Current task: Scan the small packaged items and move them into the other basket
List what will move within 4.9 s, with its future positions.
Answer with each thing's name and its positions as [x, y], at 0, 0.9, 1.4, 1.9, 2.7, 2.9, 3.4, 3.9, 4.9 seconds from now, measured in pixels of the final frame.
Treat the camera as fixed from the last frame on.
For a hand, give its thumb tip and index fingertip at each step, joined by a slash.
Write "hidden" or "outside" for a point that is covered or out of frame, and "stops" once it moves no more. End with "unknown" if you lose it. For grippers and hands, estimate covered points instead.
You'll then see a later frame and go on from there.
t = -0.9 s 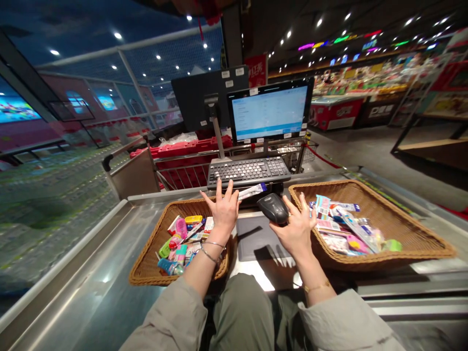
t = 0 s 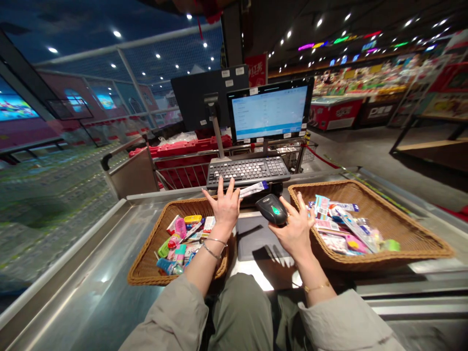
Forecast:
black handheld barcode scanner: [271, 209] [313, 204] [380, 205] [329, 198] [269, 190] [261, 195] [255, 199] stops
long white and blue candy pack: [252, 190] [277, 184] [318, 189] [332, 212] [343, 216] stops
flat white packet with red edge: [210, 224] [210, 224] [210, 224] [210, 224] [210, 224] [210, 224] [210, 224] [212, 223] [205, 214]
left hand: [240, 199]/[242, 191] [265, 192]/[267, 185] [304, 192]/[309, 186] [318, 201]/[317, 186] [218, 211]/[219, 200] [205, 218]/[207, 207] [213, 233]/[214, 221] [216, 236]/[212, 222] [212, 226]/[209, 209]
right hand: [271, 220]/[273, 216] [307, 212]/[321, 198] [365, 210]/[385, 205] unknown

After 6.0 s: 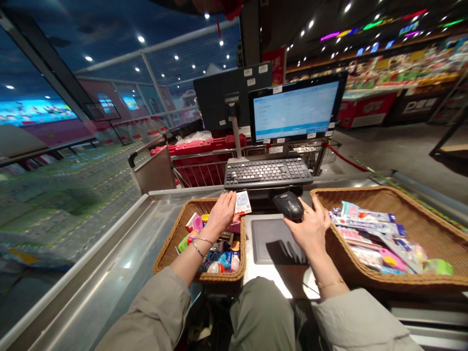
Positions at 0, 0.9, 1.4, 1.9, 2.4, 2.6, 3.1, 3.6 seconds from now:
black handheld barcode scanner: [288, 205] [285, 210] [284, 210] [285, 211] [285, 211] [286, 211] [292, 209] [318, 210]
flat white packet with red edge: [241, 203] [257, 189] [259, 188] [260, 188] [261, 187] [262, 186] [266, 186] [285, 186]
left hand: [237, 213]/[237, 193] [252, 201]/[248, 181] [254, 200]/[250, 181] [256, 199]/[251, 181] [257, 199]/[253, 180] [257, 198]/[254, 179] [261, 198]/[258, 178] [278, 199]/[275, 178]
right hand: [286, 214]/[289, 211] [286, 220]/[288, 216] [285, 220]/[287, 218] [285, 220]/[287, 217] [286, 221]/[287, 216] [287, 221]/[287, 217] [294, 220]/[295, 215] [314, 220]/[322, 208]

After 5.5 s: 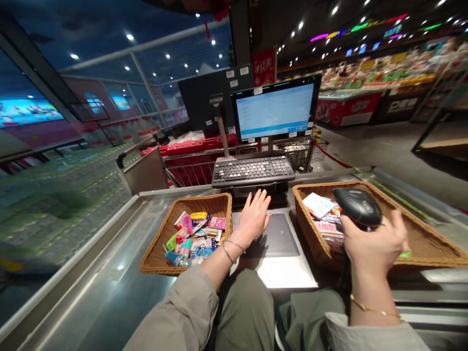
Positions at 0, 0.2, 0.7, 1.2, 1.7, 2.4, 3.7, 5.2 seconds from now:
black handheld barcode scanner: [357, 207] [332, 203] [285, 206] [282, 208] [277, 208] [277, 208] [279, 207] [266, 217]
small pink snack cup with red lid: [186, 221] [186, 221] [185, 221] [184, 221] [183, 222] [200, 211] [221, 213] [241, 200]
left hand: [268, 214]/[270, 198] [245, 213]/[246, 199] [200, 221]/[203, 211] [186, 234]/[194, 227] [187, 231]/[192, 232] [202, 220]/[206, 205] [219, 218]/[223, 204] [242, 208]/[240, 191]
right hand: [340, 214]/[356, 210] [318, 212]/[332, 209] [279, 215]/[289, 208] [276, 216]/[285, 207] [273, 216]/[281, 209] [274, 217]/[282, 208] [276, 218]/[284, 208] [270, 227]/[269, 222]

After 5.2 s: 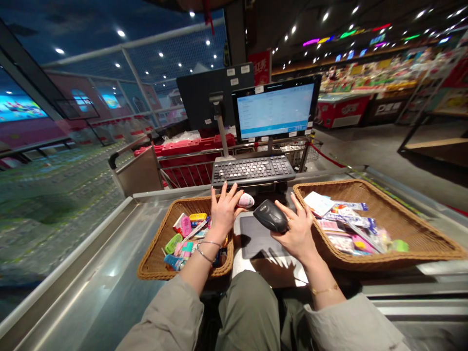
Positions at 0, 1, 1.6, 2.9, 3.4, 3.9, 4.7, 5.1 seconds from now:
black handheld barcode scanner: [271, 216] [272, 218] [272, 218] [282, 216] [320, 209] [346, 207] [389, 204] [355, 198]
small pink snack cup with red lid: [245, 200] [247, 199] [244, 198] [253, 194] [280, 192] [315, 196] [340, 216] [340, 216]
left hand: [244, 208]/[243, 191] [245, 207]/[244, 190] [243, 206]/[241, 188] [252, 202]/[251, 185] [281, 202]/[280, 182] [313, 204]/[318, 185] [333, 198]/[331, 181] [300, 204]/[295, 185]
right hand: [275, 227]/[273, 222] [276, 228]/[274, 223] [278, 229]/[274, 223] [286, 227]/[285, 221] [315, 219]/[327, 200] unknown

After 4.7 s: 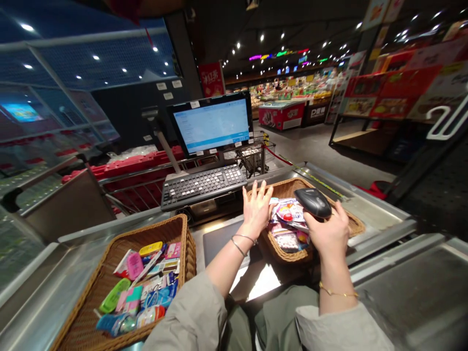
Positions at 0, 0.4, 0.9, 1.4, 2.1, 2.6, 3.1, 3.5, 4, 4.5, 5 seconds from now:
black handheld barcode scanner: [312, 203] [288, 203] [238, 210] [228, 218] [227, 220] [227, 221] [227, 222] [228, 221] [229, 220] [227, 222] [225, 226]
slim blue candy stick pack: hidden hidden hidden hidden hidden [170, 279] [148, 284] [150, 273] [157, 252] [174, 225] [196, 215]
left hand: [275, 204]/[272, 187] [247, 217]/[241, 198] [196, 236]/[189, 219] [165, 256]/[163, 240] [177, 309]/[179, 288] [171, 292]/[179, 264] [144, 301]/[153, 275] [149, 279]/[145, 277] [147, 259]/[149, 251] [165, 236]/[166, 225] [189, 223]/[189, 214]
right hand: [304, 211]/[312, 207] [282, 214]/[291, 210] [236, 222]/[242, 211] [225, 229]/[231, 218] [224, 231]/[229, 223] [224, 231]/[230, 222] [225, 232]/[230, 222] [226, 232]/[232, 221] [227, 231]/[234, 216] [226, 233]/[230, 225] [225, 237]/[227, 228]

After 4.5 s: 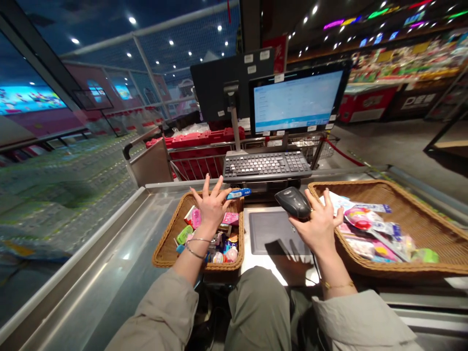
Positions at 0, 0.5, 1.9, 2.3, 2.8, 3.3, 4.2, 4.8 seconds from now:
black handheld barcode scanner: [292, 203] [292, 206] [286, 210] [286, 211] [287, 210] [304, 206] [389, 207] [437, 216]
slim blue candy stick pack: [238, 193] [259, 189] hidden [265, 189] [265, 189] [273, 190] [323, 189] [353, 191]
left hand: [230, 199]/[232, 191] [252, 195]/[252, 186] unknown
right hand: [290, 213]/[295, 207] [290, 216]/[293, 209] [286, 221]/[289, 216] [287, 221]/[288, 216] [289, 221]/[290, 217] [303, 218]/[306, 210] [370, 213]/[406, 198] [417, 220]/[454, 212]

